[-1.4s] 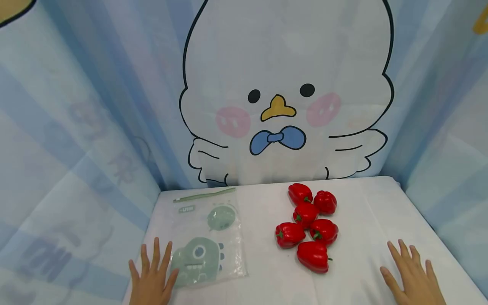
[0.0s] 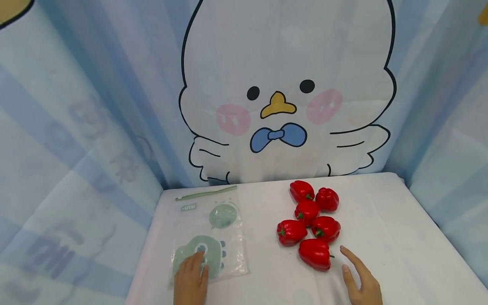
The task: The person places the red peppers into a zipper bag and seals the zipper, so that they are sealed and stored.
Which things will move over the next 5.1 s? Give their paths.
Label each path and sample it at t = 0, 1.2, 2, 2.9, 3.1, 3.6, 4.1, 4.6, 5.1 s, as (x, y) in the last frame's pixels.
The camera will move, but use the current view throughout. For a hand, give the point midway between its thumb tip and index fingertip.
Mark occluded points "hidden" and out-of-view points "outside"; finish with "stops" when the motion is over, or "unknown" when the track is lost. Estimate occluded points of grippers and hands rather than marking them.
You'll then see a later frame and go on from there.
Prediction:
clear zipper bag with green print: (208, 236) (209, 236) (211, 240) (212, 247) (213, 248) (214, 251) (213, 252) stops
left hand: (207, 257) (227, 265) (227, 277) (226, 279) (224, 282) (218, 290) (214, 291) (220, 273) (228, 251)
right hand: (342, 253) (308, 258) (260, 273) (263, 249) (262, 245) (258, 240) (257, 241) (258, 244) (255, 249)

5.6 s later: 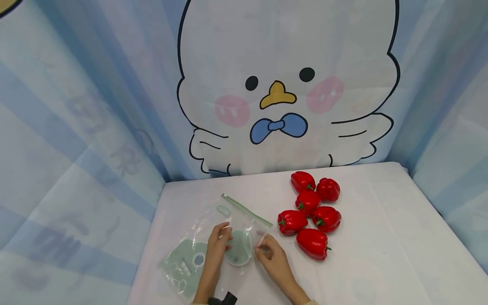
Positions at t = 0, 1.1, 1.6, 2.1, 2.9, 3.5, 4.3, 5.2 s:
left hand: (231, 224) (241, 217) (244, 220) (248, 227) (257, 237) (249, 244) (240, 243) (216, 237)
right hand: (256, 248) (252, 265) (250, 267) (252, 251) (256, 240) (250, 242) (256, 243) (258, 242)

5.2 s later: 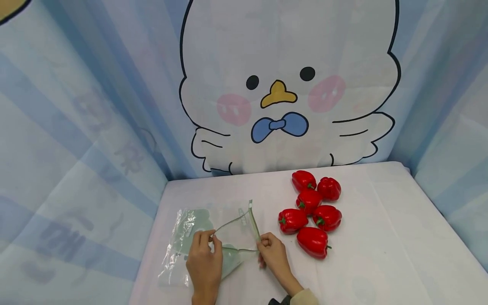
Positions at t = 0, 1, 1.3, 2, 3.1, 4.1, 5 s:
red bell pepper: (313, 242) (313, 242) (313, 242) (313, 242) (314, 243) (316, 244) (303, 243)
left hand: (216, 234) (233, 237) stops
right hand: (259, 240) (268, 238) (285, 238) (308, 236) (316, 234) (318, 236) (307, 236)

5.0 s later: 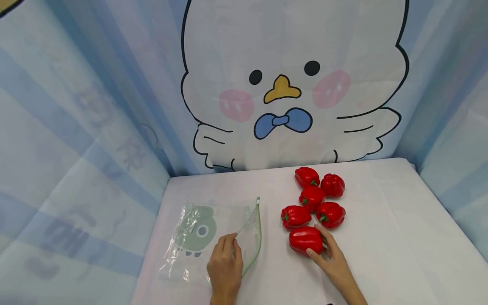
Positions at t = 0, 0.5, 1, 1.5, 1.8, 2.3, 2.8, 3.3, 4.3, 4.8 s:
red bell pepper: (306, 241) (290, 241) (271, 243) (259, 244) (256, 242) (251, 239) (245, 237) (242, 234) (239, 234) (233, 230)
left hand: (236, 238) (241, 239) (243, 239) (246, 239) (246, 239) (244, 236) (245, 239) (250, 244) (248, 253) (248, 252)
right hand: (310, 233) (296, 235) (278, 238) (259, 240) (255, 240) (251, 238) (247, 234) (249, 230) (243, 229) (236, 225)

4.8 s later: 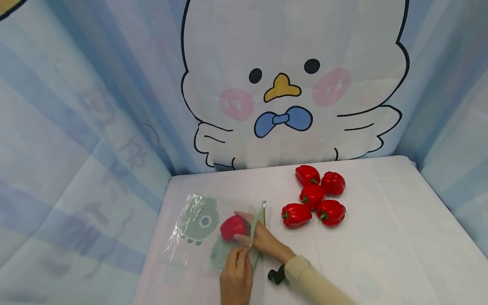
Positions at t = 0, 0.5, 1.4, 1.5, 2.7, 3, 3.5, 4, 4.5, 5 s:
red bell pepper: (234, 228) (229, 226) (216, 221) (215, 220) (205, 212) (200, 215) stops
right hand: (237, 223) (230, 222) (224, 217) (223, 217) (215, 215) (214, 215) (213, 216) (219, 220) (231, 222) (243, 226)

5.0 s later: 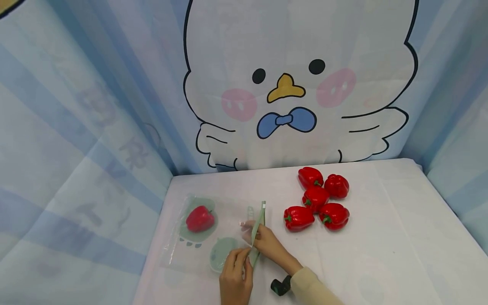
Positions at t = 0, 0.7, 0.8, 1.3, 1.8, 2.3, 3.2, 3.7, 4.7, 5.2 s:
red bell pepper: (299, 218) (299, 218) (299, 218) (299, 218) (299, 218) (299, 218) (296, 218) (295, 219) (294, 221) (284, 225)
right hand: (245, 228) (263, 227) (267, 226) (289, 219) (305, 215) (302, 218) (302, 222) (301, 221) (300, 222) (289, 225)

